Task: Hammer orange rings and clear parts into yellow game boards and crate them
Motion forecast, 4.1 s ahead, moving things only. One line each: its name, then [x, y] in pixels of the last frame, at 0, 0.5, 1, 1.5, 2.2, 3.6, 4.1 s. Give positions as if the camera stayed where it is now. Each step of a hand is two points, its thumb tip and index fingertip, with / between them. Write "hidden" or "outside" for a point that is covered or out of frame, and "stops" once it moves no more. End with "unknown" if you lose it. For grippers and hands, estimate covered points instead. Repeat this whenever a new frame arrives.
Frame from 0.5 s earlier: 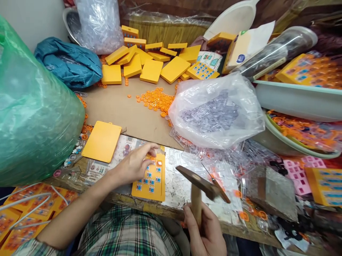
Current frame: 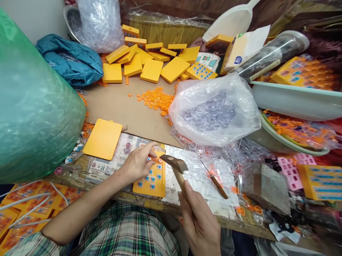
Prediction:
hammer with wooden handle: [178, 174] [195, 179] [196, 178] [191, 175] [173, 175] [169, 173] [174, 173]
small orange ring: hidden hidden hidden hidden [144, 145] [149, 160] [149, 160]
left hand: [152, 161]/[158, 145] [159, 126]/[164, 122] [164, 121]/[166, 119] [151, 132]/[154, 131] [145, 144]/[149, 144] [152, 110]/[156, 109] [159, 113]/[162, 114]
right hand: [180, 197]/[180, 178] [186, 194]/[197, 181] [186, 192]/[199, 180] [184, 190]/[195, 177] [171, 193]/[177, 176] [161, 194]/[176, 174] [163, 194]/[177, 175]

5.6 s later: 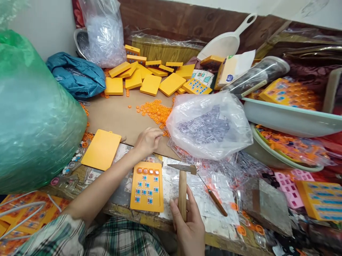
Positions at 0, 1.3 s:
left hand: [159, 138]/[164, 138] [158, 164]/[166, 154]
right hand: [175, 200]/[185, 185] [180, 208]/[185, 192]

